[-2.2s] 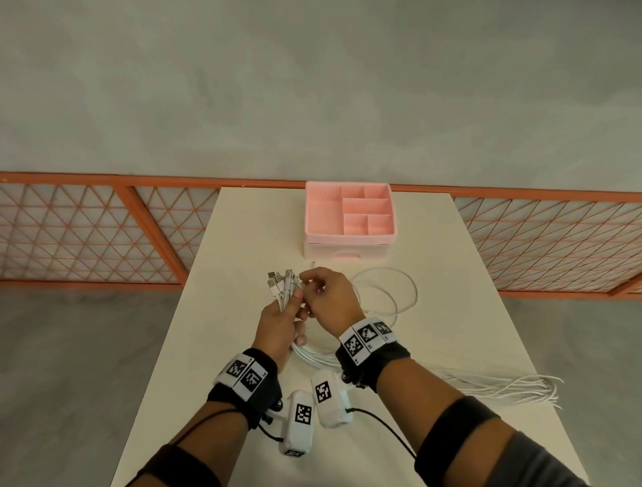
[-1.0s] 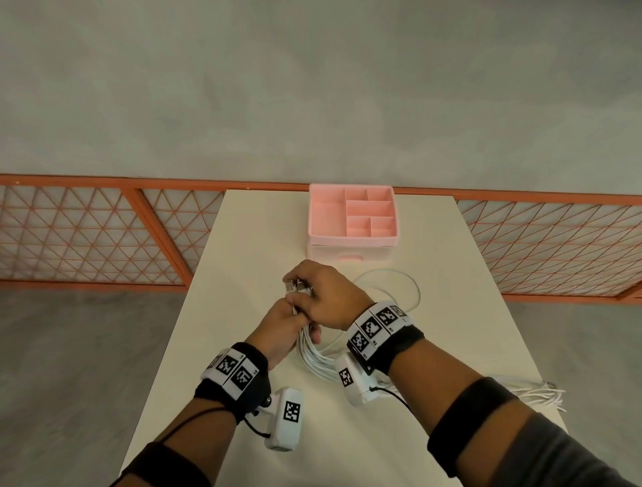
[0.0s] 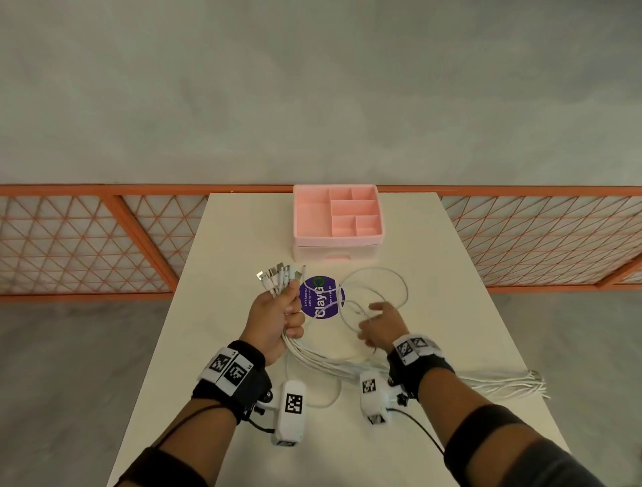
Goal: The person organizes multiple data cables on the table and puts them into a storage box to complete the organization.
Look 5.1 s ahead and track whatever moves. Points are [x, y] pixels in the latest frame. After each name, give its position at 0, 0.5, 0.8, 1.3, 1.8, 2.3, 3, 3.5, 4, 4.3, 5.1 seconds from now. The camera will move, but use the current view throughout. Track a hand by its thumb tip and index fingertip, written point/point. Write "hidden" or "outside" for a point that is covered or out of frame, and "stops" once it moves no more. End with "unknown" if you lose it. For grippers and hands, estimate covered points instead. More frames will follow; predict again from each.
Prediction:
bundle of white data cables: [326, 365] [355, 388] [355, 387] [356, 363] [335, 319] [330, 347] [293, 347] [299, 347] [302, 332] [352, 357] [363, 356]
single white data cable: [372, 291] [372, 291] [372, 291] [372, 291] [372, 291] [345, 279] [328, 259] [330, 280] [345, 293] [390, 304] [482, 326]
left hand: [296, 283]/[291, 298] [290, 318]/[285, 330] [288, 316]/[283, 327] [296, 271]/[296, 282] [232, 258]/[238, 261] [269, 278]/[268, 287] [276, 296]/[279, 303] [264, 290]/[285, 302] [250, 284]/[264, 298] [249, 278]/[263, 297] [257, 271]/[270, 292]
right hand: [363, 332]/[369, 313] [426, 190]/[421, 192] [515, 229]/[508, 223] [390, 289]/[399, 280] [391, 355]/[399, 357] [347, 297]/[356, 297] [274, 296]/[291, 312] [276, 307]/[280, 323] [316, 322]/[325, 333] [421, 307]/[423, 312] [515, 334]/[535, 318]

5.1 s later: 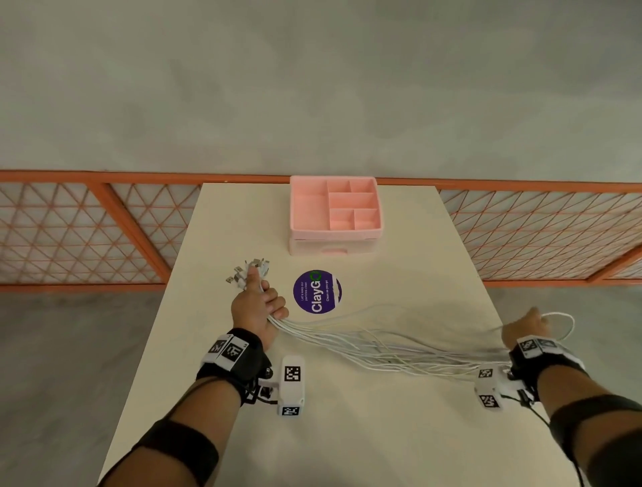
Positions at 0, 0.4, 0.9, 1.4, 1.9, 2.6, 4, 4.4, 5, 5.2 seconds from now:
bundle of white data cables: [361, 353] [343, 344] [343, 319] [343, 351] [296, 331] [306, 345] [332, 316] [343, 282] [336, 288] [324, 278]
left hand: [253, 266]/[266, 287] [260, 257]/[277, 279] [204, 247]/[230, 263] [280, 278]/[284, 291] [282, 273]/[284, 291] [305, 294]/[313, 299] [357, 346]/[337, 348] [374, 285]/[348, 317] [333, 208]/[326, 253] [324, 200]/[313, 249]
right hand: [513, 331]/[533, 315] [311, 312]/[318, 292] [414, 347]/[422, 347] [371, 356]/[369, 323] [289, 351]/[300, 346] [264, 274]/[265, 277] [342, 324]/[353, 318] [355, 266]/[363, 257] [331, 290]/[324, 295] [328, 249]/[329, 254]

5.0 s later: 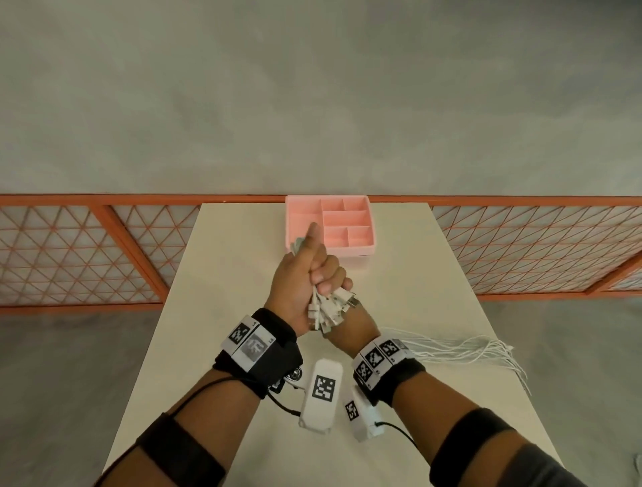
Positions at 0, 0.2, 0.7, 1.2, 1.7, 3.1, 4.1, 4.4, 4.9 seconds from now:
bundle of white data cables: [327, 304] [314, 295] [323, 270] [283, 279] [281, 302] [311, 277] [311, 260] [304, 252] [282, 259]
left hand: [320, 228]/[314, 271] [311, 221]/[302, 267] [351, 261]/[325, 294] [277, 210]/[275, 249] [293, 249]/[295, 270] [319, 264]/[323, 277] [306, 234]/[294, 251] [294, 219]/[286, 238] [267, 219]/[273, 235]
right hand: [323, 306]/[317, 312] [320, 266]/[320, 271] [332, 228]/[339, 242] [270, 328]/[293, 337] [311, 353]/[316, 346] [304, 245]/[309, 263] [319, 276]/[319, 269] [307, 284]/[310, 292] [282, 336]/[294, 338]

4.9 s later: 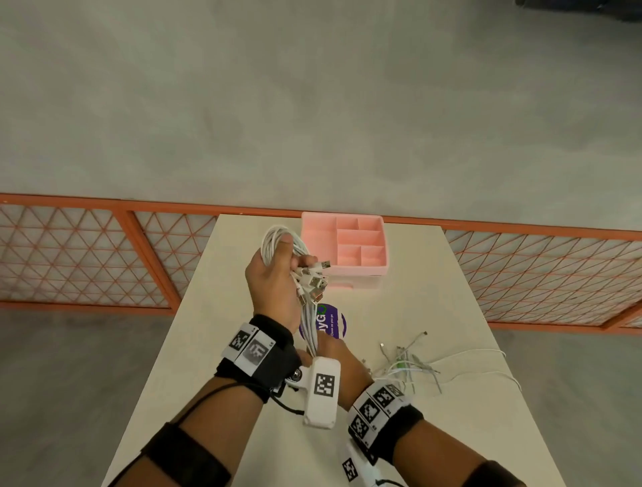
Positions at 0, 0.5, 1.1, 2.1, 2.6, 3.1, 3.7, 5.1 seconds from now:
bundle of white data cables: [299, 276] [301, 296] [321, 298] [333, 306] [340, 315] [333, 309] [330, 302] [339, 291]
left hand: [289, 237]/[293, 253] [317, 270]/[291, 263] [340, 292]/[321, 286] [338, 292]/[344, 296] [358, 324]/[356, 320] [340, 300]/[348, 303] [330, 291]/[335, 292] [348, 279]/[350, 278]
right hand: [294, 353]/[305, 355] [313, 358]/[321, 360] [340, 340]/[340, 331] [349, 277]/[337, 269] [366, 267]/[360, 271] [360, 276]/[354, 274] [343, 288]/[335, 275] [336, 308]/[336, 292]

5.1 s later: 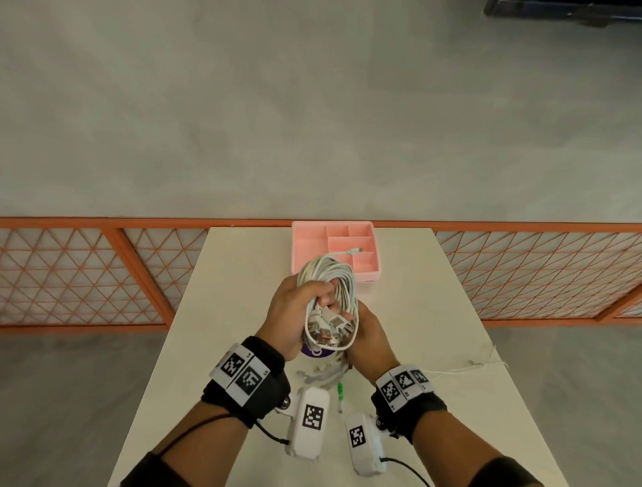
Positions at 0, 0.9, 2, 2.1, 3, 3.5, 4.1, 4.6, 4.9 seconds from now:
bundle of white data cables: [329, 301] [303, 293] [302, 301] [303, 303] [295, 301] [294, 296] [304, 292] [330, 341] [330, 324]
left hand: [336, 289]/[339, 288] [321, 279]/[306, 269] [321, 324]/[302, 283] [331, 352]/[306, 285] [323, 326]/[296, 272] [324, 326]/[293, 273] [332, 333]/[314, 274] [347, 361]/[348, 335] [335, 328]/[344, 312]
right hand: [328, 318]/[327, 301] [309, 342]/[307, 343] [333, 334]/[312, 334] [337, 332]/[313, 335] [324, 326]/[309, 339] [327, 308]/[314, 328] [325, 314]/[326, 345] [351, 282]/[347, 282] [366, 276]/[361, 281]

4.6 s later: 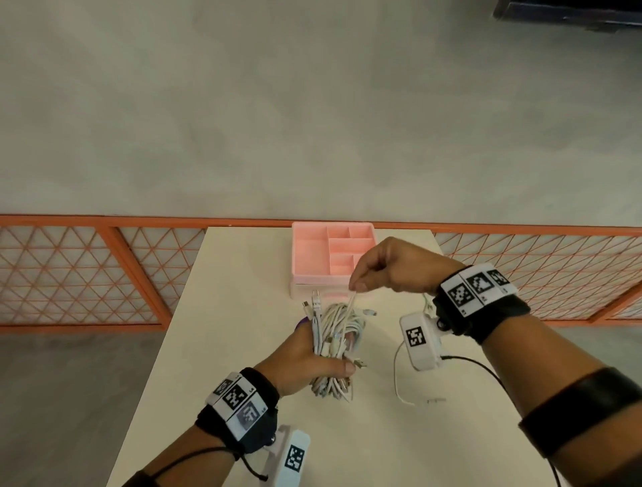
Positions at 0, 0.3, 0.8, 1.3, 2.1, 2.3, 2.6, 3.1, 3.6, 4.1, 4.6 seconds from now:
bundle of white data cables: [335, 346] [335, 329] [309, 293] [298, 310] [339, 323] [335, 314] [320, 309] [314, 340] [335, 333] [336, 332] [336, 347]
left hand: [353, 367]/[353, 341] [342, 335]/[350, 318] [311, 281]/[317, 272] [318, 301]/[313, 302] [335, 309]/[353, 307] [330, 297]/[346, 297] [325, 290]/[328, 288] [321, 314]/[323, 309] [334, 328]/[344, 317] [331, 317]/[342, 314] [334, 339]/[332, 326]
right hand: [356, 287]/[352, 287] [370, 280]/[365, 285] [318, 334]/[315, 342] [318, 359]/[319, 368] [358, 278]/[357, 291] [354, 300]/[340, 303] [338, 340]/[335, 352] [316, 314]/[321, 323] [349, 273]/[345, 278] [357, 279]/[329, 302] [337, 329]/[339, 321]

